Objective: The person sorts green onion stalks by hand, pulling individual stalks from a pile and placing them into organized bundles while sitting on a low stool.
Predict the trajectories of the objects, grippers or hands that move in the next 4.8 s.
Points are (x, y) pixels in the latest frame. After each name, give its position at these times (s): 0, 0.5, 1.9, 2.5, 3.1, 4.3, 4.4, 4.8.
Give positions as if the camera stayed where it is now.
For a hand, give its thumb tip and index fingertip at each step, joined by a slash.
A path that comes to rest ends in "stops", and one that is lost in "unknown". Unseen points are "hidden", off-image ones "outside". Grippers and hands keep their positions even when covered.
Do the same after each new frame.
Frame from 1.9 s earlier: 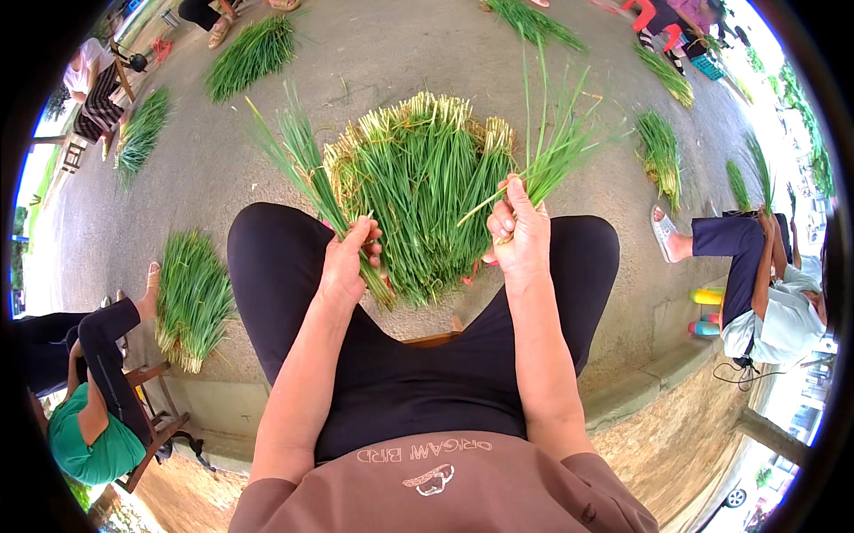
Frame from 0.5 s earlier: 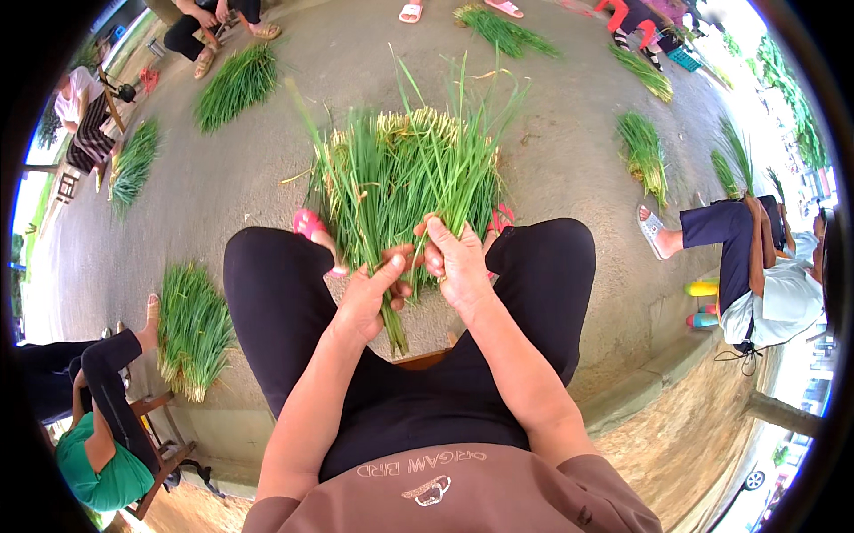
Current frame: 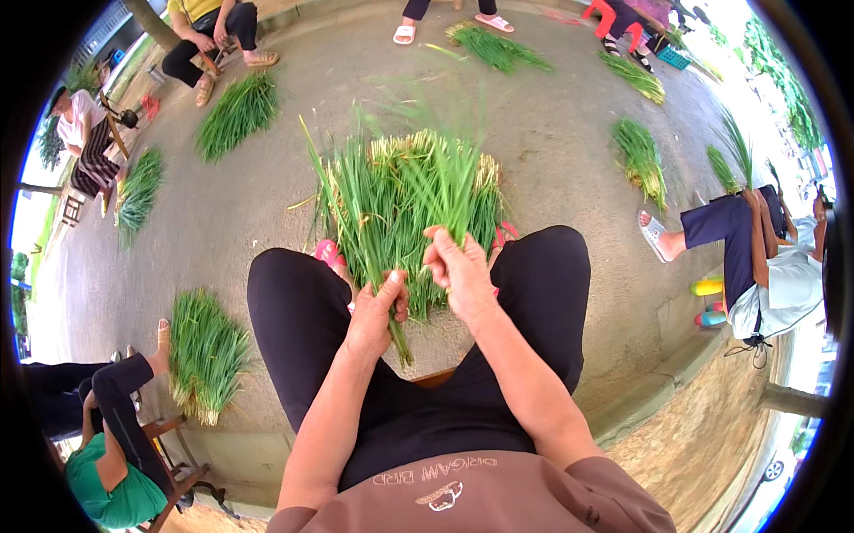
bunch of untrimmed green onions: (360, 233) (325, 239) (316, 270) (339, 248) (359, 236) (363, 245) (365, 245) (376, 247)
bunch of cleaned green onions: (454, 193) (404, 226) (478, 206) (451, 217) (427, 217) (462, 208) (459, 212) (469, 202)
left hand: (398, 274)/(402, 275) (367, 265)/(366, 243) (348, 259)/(355, 254) (383, 269)/(384, 267) (402, 281)/(396, 280) (406, 286)/(409, 276) (406, 286)/(409, 280) (403, 283)/(404, 289)
right hand: (443, 232)/(430, 235) (406, 283)/(409, 282) (455, 244)/(455, 240) (430, 255)/(425, 258) (409, 271)/(410, 269) (431, 252)/(426, 248) (426, 256)/(418, 247) (434, 250)/(426, 242)

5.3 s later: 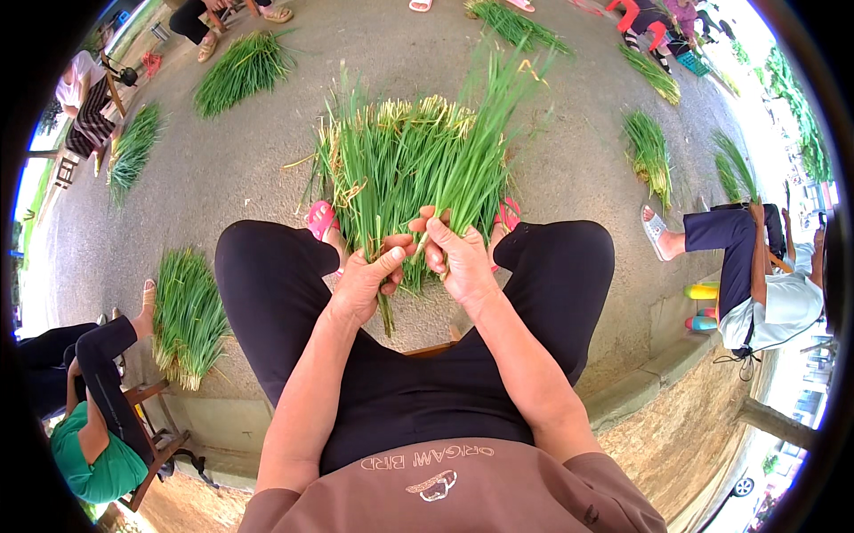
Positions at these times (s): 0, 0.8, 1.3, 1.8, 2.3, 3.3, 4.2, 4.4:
bunch of untrimmed green onions: (366, 213) (340, 218) (360, 219) (349, 221) (336, 222) (298, 242) (310, 227) (285, 221)
bunch of cleaned green onions: (474, 173) (484, 171) (487, 168) (478, 173) (414, 182) (494, 166) (444, 180) (476, 181)
left hand: (402, 248)/(407, 240) (371, 237)/(372, 243) (397, 247)/(397, 237) (376, 235)/(384, 226) (367, 241)/(365, 206) (323, 224)/(323, 229) (339, 219)/(338, 215) (329, 217)/(331, 213)
right hand: (435, 218)/(426, 212) (449, 209)/(439, 204) (440, 215)/(432, 209) (436, 217)/(431, 212) (397, 253)/(398, 249) (450, 213)/(447, 201) (419, 235)/(415, 227) (441, 219)/(437, 210)

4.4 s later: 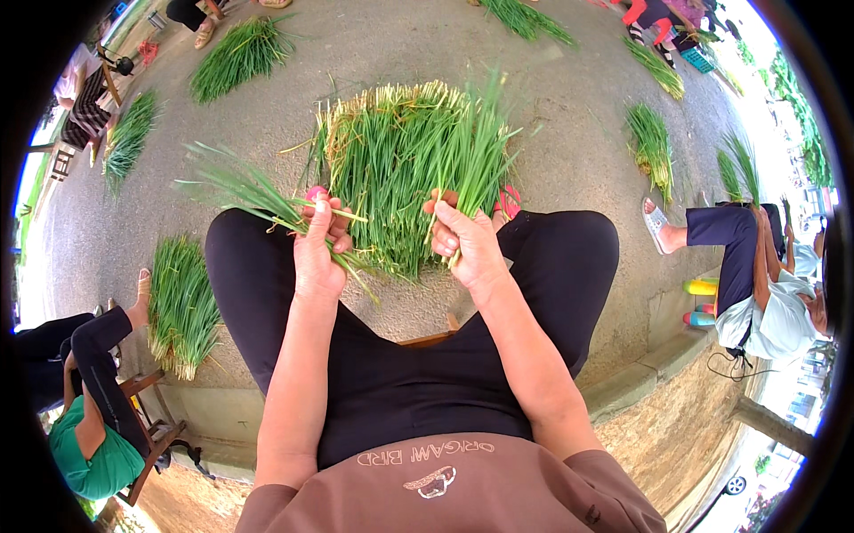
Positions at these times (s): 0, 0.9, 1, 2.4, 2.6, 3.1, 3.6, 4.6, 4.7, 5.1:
bunch of untrimmed green onions: (280, 207) (354, 203) (354, 202) (360, 203) (354, 202) (359, 196) (294, 209) (372, 201) (375, 201) (369, 198)
bunch of cleaned green onions: (479, 167) (419, 173) (446, 164) (457, 158) (439, 166) (411, 176) (474, 166) (453, 158) stops
left hand: (325, 203)/(327, 198) (386, 227)/(385, 229) (380, 222)/(380, 228) (386, 229)/(391, 216) (382, 226)/(385, 214) (382, 224)/(386, 208) (333, 211)/(338, 199) (402, 241)/(393, 236) (403, 243)/(395, 237) (393, 233)/(391, 235)
right hand: (442, 205)/(438, 196) (403, 236)/(404, 232) (417, 223)/(417, 220) (426, 215)/(431, 214) (406, 233)/(416, 230) (388, 251)/(394, 237) (430, 214)/(441, 211) (420, 213)/(423, 212) stops

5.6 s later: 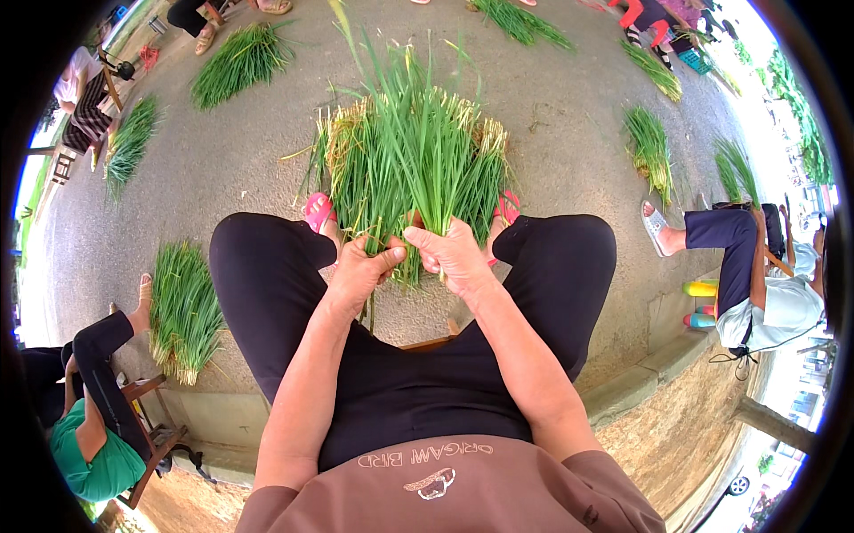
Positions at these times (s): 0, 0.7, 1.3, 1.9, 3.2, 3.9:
bunch of untrimmed green onions: (380, 213) (328, 208) (378, 210) (394, 213) (398, 219) (327, 215)
bunch of cleaned green onions: (431, 167) (510, 168) (485, 161) (477, 164) (471, 158) (522, 166)
left hand: (404, 249)/(400, 248) (355, 224)/(354, 225) (400, 239)/(405, 237) (405, 244)/(402, 247) (414, 254)/(411, 253) (348, 217)/(360, 224)
right hand: (411, 229)/(413, 225) (473, 193)/(474, 193) (452, 202)/(453, 202) (443, 207)/(444, 206) (438, 208)/(436, 203) (481, 187)/(479, 183)

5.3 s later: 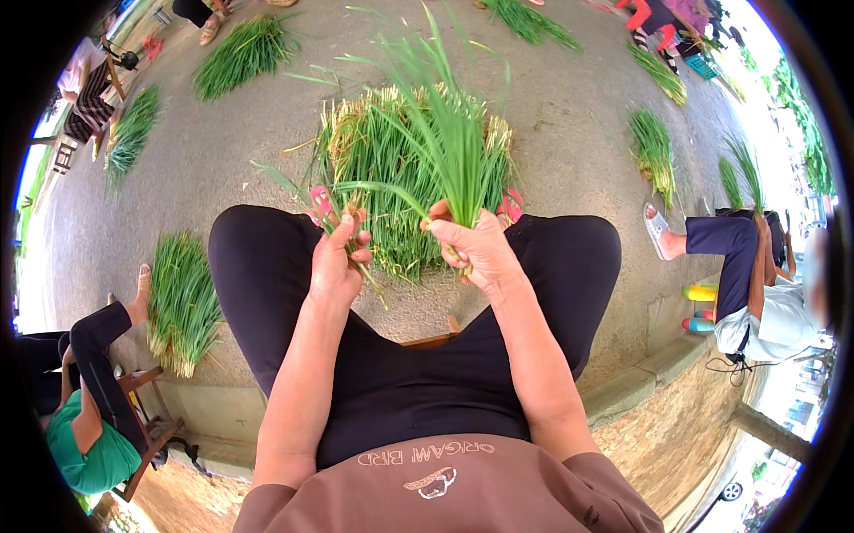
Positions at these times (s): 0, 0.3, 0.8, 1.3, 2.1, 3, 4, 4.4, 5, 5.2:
bunch of untrimmed green onions: (328, 220) (306, 230) (363, 207) (322, 222) (336, 212) (388, 217) (385, 221) (401, 239) (349, 210) (339, 209)
bunch of cleaned green onions: (458, 160) (513, 153) (463, 163) (458, 164) (432, 172) (457, 161) (484, 153) (489, 150) (468, 165) (422, 174)
left hand: (348, 217)/(354, 211) (332, 218)/(333, 220) (388, 219)/(392, 207) (337, 209)/(348, 218) (352, 208)/(358, 211) (411, 248)/(405, 247) (408, 254)/(399, 251) (411, 272)/(405, 274) (361, 209)/(379, 205) (350, 203)/(369, 194)
right hand: (435, 225)/(436, 214) (468, 200)/(471, 190) (420, 223)/(428, 213) (421, 224)/(423, 214) (406, 237)/(413, 224) (431, 217)/(428, 215) (444, 205)/(441, 192) (462, 192)/(453, 191) (431, 219)/(424, 216) (400, 244)/(401, 238)

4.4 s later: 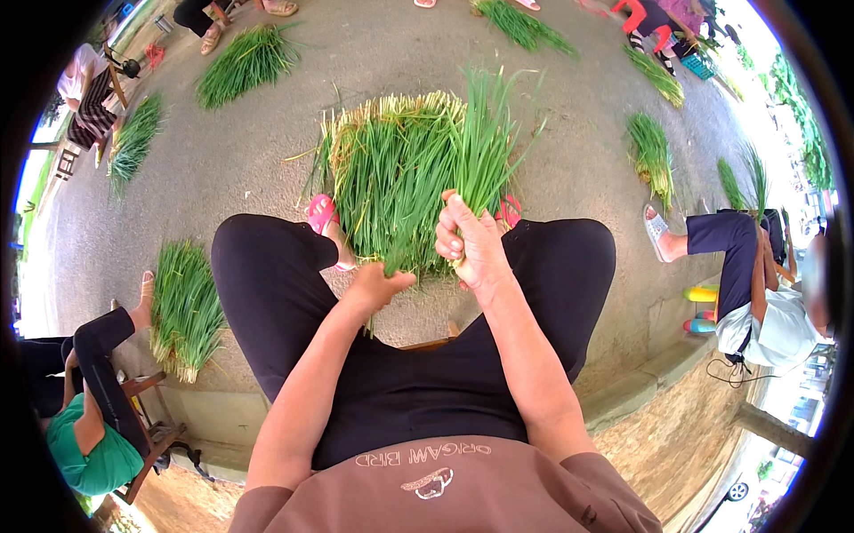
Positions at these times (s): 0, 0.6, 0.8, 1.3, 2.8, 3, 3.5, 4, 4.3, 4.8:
bunch of untrimmed green onions: (399, 247) (348, 219) (338, 218) (350, 209) (299, 228) (339, 205) (359, 214) (384, 221) (370, 218) (332, 196)
bunch of cleaned green onions: (483, 157) (462, 172) (417, 182) (414, 187) (496, 175) (473, 174) (430, 183) (465, 167) (466, 169) (487, 171)
left hand: (410, 279)/(403, 281) (359, 217)/(377, 213) (348, 211)/(367, 203) (332, 208)/(373, 200) (323, 217)/(321, 219) (358, 215)/(363, 215) (390, 231)/(385, 226) (402, 252)/(400, 252) (384, 241)/(388, 247) (353, 224)/(356, 222)
right hand: (457, 199)/(448, 198) (426, 226)/(420, 223) (397, 251)/(398, 245) (398, 257)/(396, 245) (450, 212)/(452, 203) (435, 222)/(435, 212) (402, 245)/(405, 243) (419, 226)/(426, 212) (423, 223)/(428, 214) (446, 221)/(451, 215)

